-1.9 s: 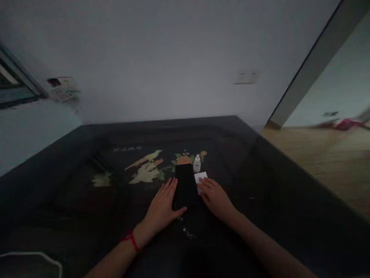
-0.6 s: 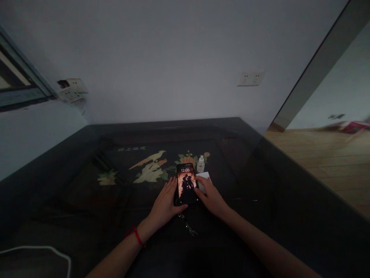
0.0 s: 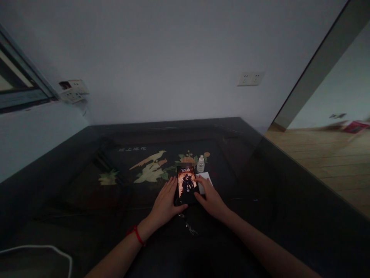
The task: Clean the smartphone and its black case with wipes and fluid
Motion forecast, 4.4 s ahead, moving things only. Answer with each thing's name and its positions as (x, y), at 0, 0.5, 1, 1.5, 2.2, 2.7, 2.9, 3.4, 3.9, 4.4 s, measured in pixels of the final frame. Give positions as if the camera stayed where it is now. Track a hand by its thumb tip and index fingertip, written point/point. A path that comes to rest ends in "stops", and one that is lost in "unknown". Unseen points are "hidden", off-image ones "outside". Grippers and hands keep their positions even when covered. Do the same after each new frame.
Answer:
left hand: (185, 206)/(179, 179) (185, 206)/(180, 179) (185, 196)/(178, 180) (179, 187)/(173, 171) (177, 183)/(173, 177) (170, 181)/(165, 171) (169, 180)/(167, 178) (167, 179)/(164, 178) (168, 177)/(166, 177) (167, 176)/(165, 176)
right hand: (197, 193)/(194, 181) (196, 195)/(193, 183) (199, 190)/(195, 180) (195, 190)/(192, 178) (207, 182)/(204, 176) (203, 200)/(196, 190) (205, 203)/(196, 190) (204, 201)/(197, 188) (205, 202)/(196, 186) (204, 203)/(196, 189)

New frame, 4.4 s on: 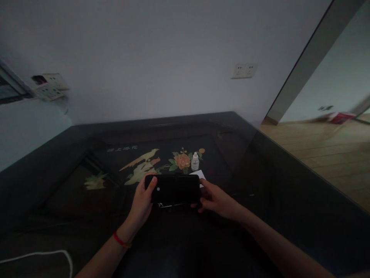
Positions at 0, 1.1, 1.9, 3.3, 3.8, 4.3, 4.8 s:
black smartphone: (173, 189) (177, 195) (179, 186) (181, 205) (183, 197) (183, 182) (181, 182)
black phone case: (173, 191) (177, 196) (177, 186) hidden (166, 193) (155, 186) (157, 187)
left hand: (158, 177)/(156, 177) (160, 182)/(157, 182) (161, 182)/(164, 173) unknown
right hand: (199, 204)/(190, 189) (205, 196)/(195, 192) (204, 180)/(200, 171) (192, 200)/(190, 177) (187, 207)/(188, 181) (187, 184)/(185, 168) (181, 178)/(183, 174)

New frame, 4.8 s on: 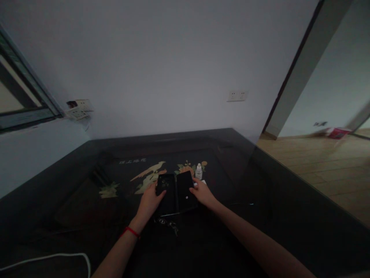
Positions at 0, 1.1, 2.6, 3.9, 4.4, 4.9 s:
black smartphone: (186, 191) (196, 193) stops
small white bottle cap: (199, 166) (199, 166) (200, 164) (200, 165) (206, 167) (206, 164)
left hand: (164, 190)/(161, 180) (193, 193)/(193, 177) (203, 173)/(199, 172) stops
right hand: (187, 186)/(188, 183) (203, 177)/(202, 176) (200, 165)/(197, 162) (199, 163)/(198, 164) (206, 170)/(205, 171) (205, 162)/(205, 163)

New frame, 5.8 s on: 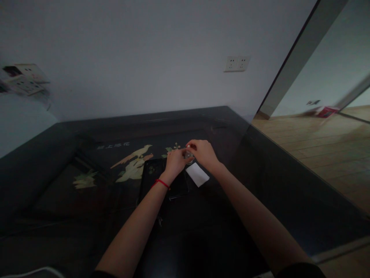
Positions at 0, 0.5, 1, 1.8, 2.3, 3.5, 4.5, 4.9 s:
black phone case: (150, 177) (150, 177) (150, 177) (150, 183) (168, 182) (180, 211) stops
white wipe: (198, 175) (198, 175) (196, 174) (197, 171) (208, 155) (185, 188) (191, 177) (187, 182)
left hand: (192, 158)/(189, 155) (193, 156)/(188, 157) (189, 156)/(183, 142) (146, 177)/(143, 172) (156, 182)/(158, 174) (177, 203)/(180, 186) (176, 202)/(178, 188) (176, 199)/(178, 187)
right hand: (188, 148)/(186, 148) (184, 146)/(193, 150) (199, 178)/(200, 174) (200, 181)/(199, 169) (207, 162)/(207, 161) (190, 195)/(180, 189) (194, 187)/(185, 181) (192, 191)/(182, 179)

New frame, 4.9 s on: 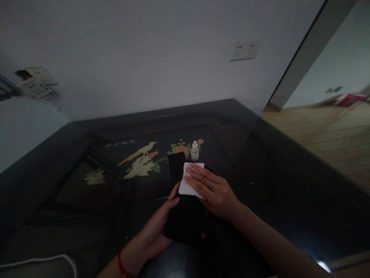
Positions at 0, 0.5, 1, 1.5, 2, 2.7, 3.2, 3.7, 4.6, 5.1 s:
black phone case: (188, 208) (187, 206) (185, 204) (185, 202) (184, 201) (184, 196) (177, 189) (175, 188) (184, 196) (173, 184)
white wipe: (192, 180) (194, 177) (193, 180) (192, 183) (193, 183) (197, 171) (198, 173) (191, 187) (188, 189) (177, 218)
left hand: (181, 197)/(183, 185) (180, 195)/(179, 182) (177, 193)/(179, 179) (176, 193)/(179, 178) (174, 191)/(180, 179) (173, 189)/(173, 175) (166, 185)/(166, 171) (163, 184)/(169, 171) (172, 187)/(183, 178) (162, 182)/(171, 171)
right hand: (197, 190)/(187, 178) (196, 186)/(187, 179) (196, 191)/(187, 184) (197, 192)/(186, 185) (195, 197)/(185, 185) (199, 179)/(191, 171) (201, 181)/(191, 174) (194, 197)/(185, 188) (190, 203)/(180, 194) (183, 246)/(172, 224)

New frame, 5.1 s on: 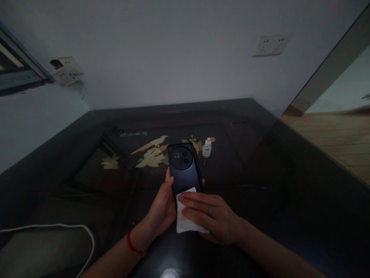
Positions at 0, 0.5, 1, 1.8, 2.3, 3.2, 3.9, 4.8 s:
black phone case: (185, 178) (177, 173) (174, 174) (194, 186) (192, 185) (183, 186) (182, 187) (191, 198)
white wipe: (190, 211) (201, 191) (197, 200) (193, 201) (191, 214) (187, 220) (202, 178) (208, 173)
left hand: (175, 174)/(183, 165) (166, 172)/(175, 163) (164, 170)/(184, 167) (179, 177)/(193, 171) (181, 177)/(194, 174) (175, 172)/(185, 166) (173, 169)/(183, 165) (186, 180)/(193, 172)
right hand: (195, 238)/(184, 215) (204, 201)/(195, 192) (198, 212)/(194, 204) (199, 222)/(189, 206) (198, 236)/(187, 216) (194, 238)/(183, 219) (205, 190)/(194, 180) (212, 182)/(200, 171)

